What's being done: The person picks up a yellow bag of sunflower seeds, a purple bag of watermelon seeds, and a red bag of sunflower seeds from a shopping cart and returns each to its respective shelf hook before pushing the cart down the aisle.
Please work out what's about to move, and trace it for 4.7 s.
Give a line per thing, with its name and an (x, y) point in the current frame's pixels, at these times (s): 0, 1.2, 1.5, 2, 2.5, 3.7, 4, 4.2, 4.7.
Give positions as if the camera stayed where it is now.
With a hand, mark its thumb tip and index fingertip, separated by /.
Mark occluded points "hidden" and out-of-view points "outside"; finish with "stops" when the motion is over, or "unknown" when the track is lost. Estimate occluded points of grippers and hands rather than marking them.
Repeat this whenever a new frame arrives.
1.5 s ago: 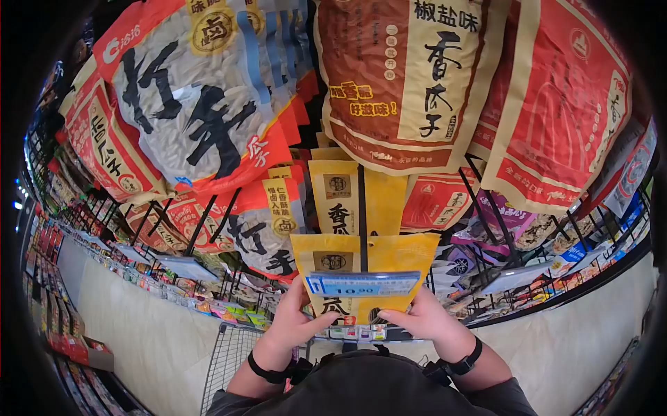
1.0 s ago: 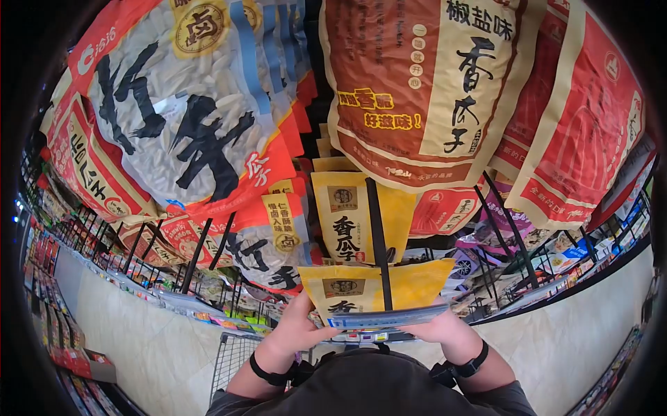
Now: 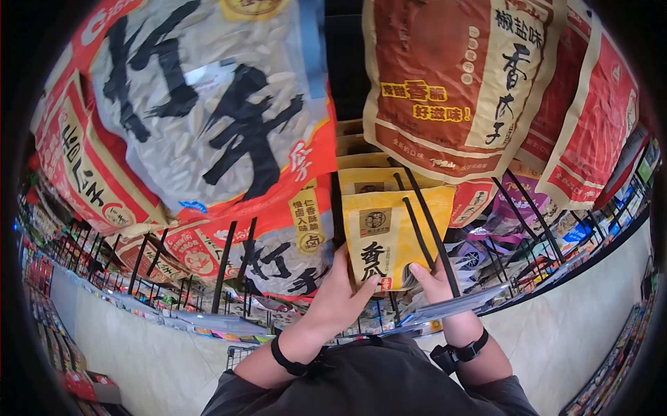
left hand: (374, 279)/(358, 245) (375, 352)/(364, 327) (379, 406)/(375, 393) outside outside outside outside outside outside
right hand: (412, 265)/(415, 241) (487, 318)/(483, 306) (490, 341)/(484, 334) (467, 373)/(459, 370) outside outside outside outside (289, 397)/(292, 396)

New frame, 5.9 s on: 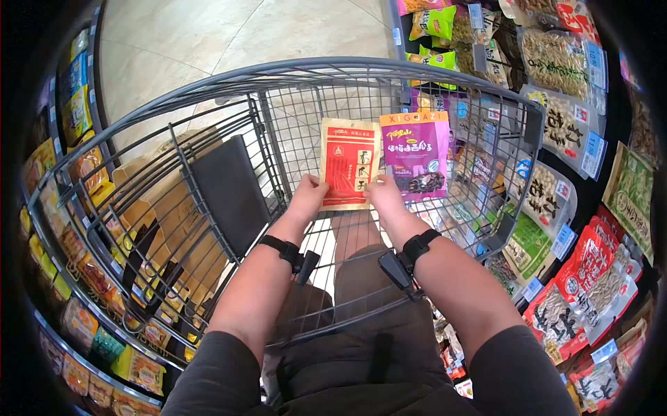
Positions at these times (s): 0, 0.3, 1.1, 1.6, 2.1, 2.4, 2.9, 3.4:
red bag of sunflower seeds: (348, 164) (338, 169) (263, 317) outside outside outside outside outside
left hand: (325, 183)/(317, 181) (325, 184)/(316, 174) (242, 383)/(233, 352) outside unknown
right hand: (370, 186)/(377, 176) (361, 188)/(357, 190) (300, 348)/(293, 304) outside outside outside outside outside

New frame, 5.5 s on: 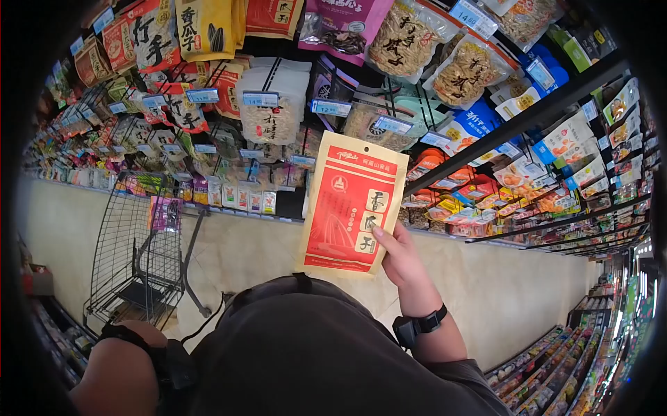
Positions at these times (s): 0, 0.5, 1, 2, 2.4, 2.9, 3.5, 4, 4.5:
red bag of sunflower seeds: (350, 206) (364, 214) (378, 224) (291, 120) (249, 29) (262, 23) (261, 26) (269, 10) (271, 6)
right hand: (376, 228)/(370, 211) (386, 237)/(380, 220) (398, 249)/(391, 229) (314, 140)/(312, 123) (262, 41)/(268, 33) (269, 41)/(276, 34) (267, 45)/(273, 34) (280, 15)/(290, 12) (286, 30)/(296, 24)

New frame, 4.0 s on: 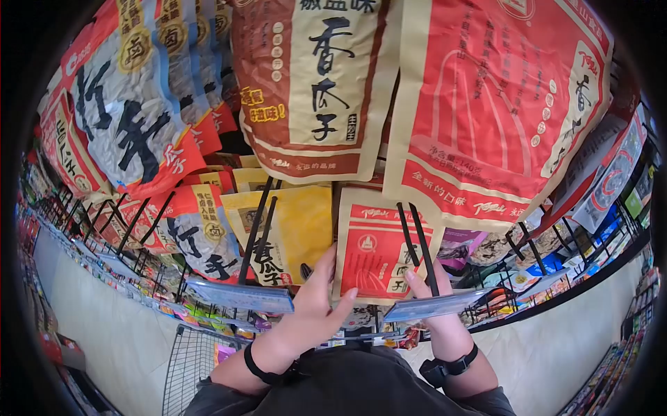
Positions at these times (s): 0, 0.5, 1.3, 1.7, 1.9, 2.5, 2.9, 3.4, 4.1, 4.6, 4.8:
red bag of sunflower seeds: (384, 250) (379, 235) stops
purple bag of watermelon seeds: (224, 354) (224, 354) (224, 354) (224, 354) (224, 354) (224, 354) (224, 354) (224, 354) (232, 362) (248, 361) (248, 364)
left hand: (355, 292)/(338, 247) (368, 326)/(345, 275) outside outside outside unknown
right hand: (408, 272)/(409, 250) (402, 269)/(407, 251) (471, 370)/(462, 368) (438, 395)/(430, 396) (414, 409)/(406, 410) outside outside outside (220, 357)/(225, 357) (233, 352)/(239, 346) (237, 357)/(243, 352)

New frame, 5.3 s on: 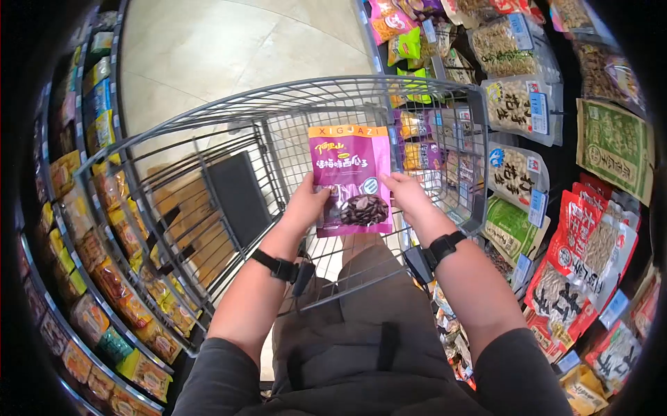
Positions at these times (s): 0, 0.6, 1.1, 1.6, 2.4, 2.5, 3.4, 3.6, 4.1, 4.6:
purple bag of watermelon seeds: (351, 181) (284, 334) outside outside outside outside outside outside stops
left hand: (331, 187)/(325, 176) (233, 385)/(231, 358) outside outside outside outside outside outside outside outside
right hand: (381, 176)/(380, 182) outside outside outside outside outside outside outside outside outside

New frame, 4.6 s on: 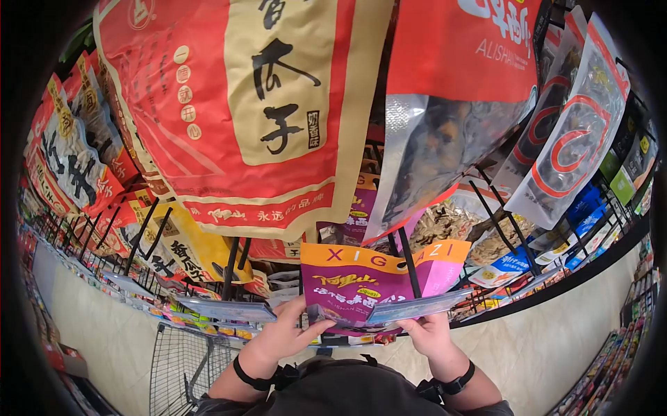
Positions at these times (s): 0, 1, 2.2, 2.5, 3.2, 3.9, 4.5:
purple bag of watermelon seeds: (375, 286) (364, 248) (366, 236) stops
gray wire shopping cart: (188, 372) (188, 372) (188, 372) (188, 372) (188, 372) (204, 401) outside
left hand: (332, 326)/(322, 295) (332, 282)/(318, 258) (279, 390)/(270, 376) (236, 403)/(225, 392) outside outside outside
right hand: (396, 319)/(396, 310) (393, 277)/(394, 261) (425, 381)/(421, 377) (399, 389)/(395, 386) outside outside outside

